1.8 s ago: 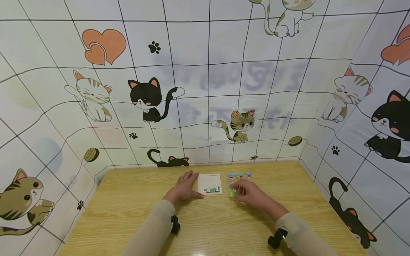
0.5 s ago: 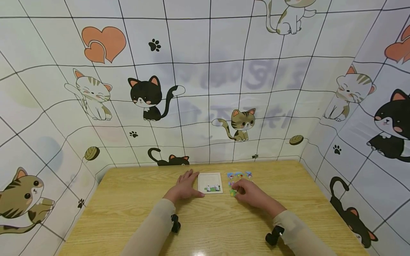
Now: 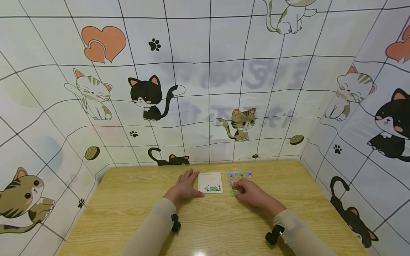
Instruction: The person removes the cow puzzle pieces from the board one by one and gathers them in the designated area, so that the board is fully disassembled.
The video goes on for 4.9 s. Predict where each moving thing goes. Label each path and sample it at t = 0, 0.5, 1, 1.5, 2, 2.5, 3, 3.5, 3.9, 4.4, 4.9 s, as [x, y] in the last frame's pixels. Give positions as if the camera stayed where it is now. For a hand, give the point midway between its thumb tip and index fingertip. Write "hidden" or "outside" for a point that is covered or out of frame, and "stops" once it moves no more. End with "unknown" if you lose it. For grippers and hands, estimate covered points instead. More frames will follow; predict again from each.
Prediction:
green and white cow legs puzzle piece: [211, 188] [211, 188] [211, 188] [211, 188] [211, 188] [210, 189] [211, 188] [212, 188] [213, 188] [219, 185] [229, 183]
right hand: [236, 192] [236, 191] [222, 187] [212, 187] [211, 189] [212, 190] [212, 190] [212, 190] [214, 189] [220, 187] [228, 185]

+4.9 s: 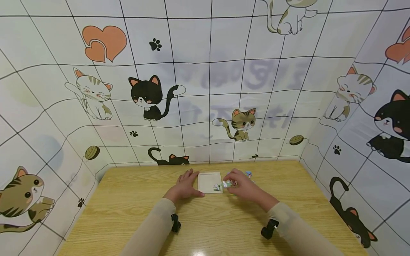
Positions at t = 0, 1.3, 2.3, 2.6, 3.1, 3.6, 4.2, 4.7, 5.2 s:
green and white cow legs puzzle piece: [229, 183] [242, 189] [244, 192] [244, 192] [244, 193] [244, 192] hidden hidden hidden
right hand: [228, 185] [244, 191] [245, 194] [245, 194] [245, 194] [245, 194] [235, 188] [221, 187] [217, 190]

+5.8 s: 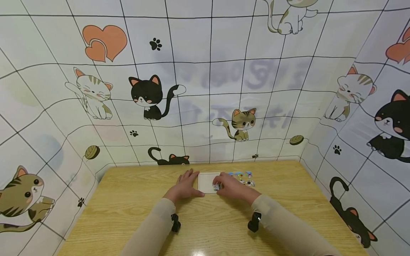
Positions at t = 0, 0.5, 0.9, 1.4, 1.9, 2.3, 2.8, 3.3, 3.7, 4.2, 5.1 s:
cow hindquarters corner puzzle piece: [217, 187] [218, 187] [219, 187] [222, 186] [229, 185] [234, 185] [242, 185] [248, 186] [252, 188] [253, 190] [254, 191]
right hand: [218, 190] [218, 190] [219, 189] [223, 187] [228, 187] [233, 187] [242, 187] [248, 188] [252, 191] [253, 193] [254, 193]

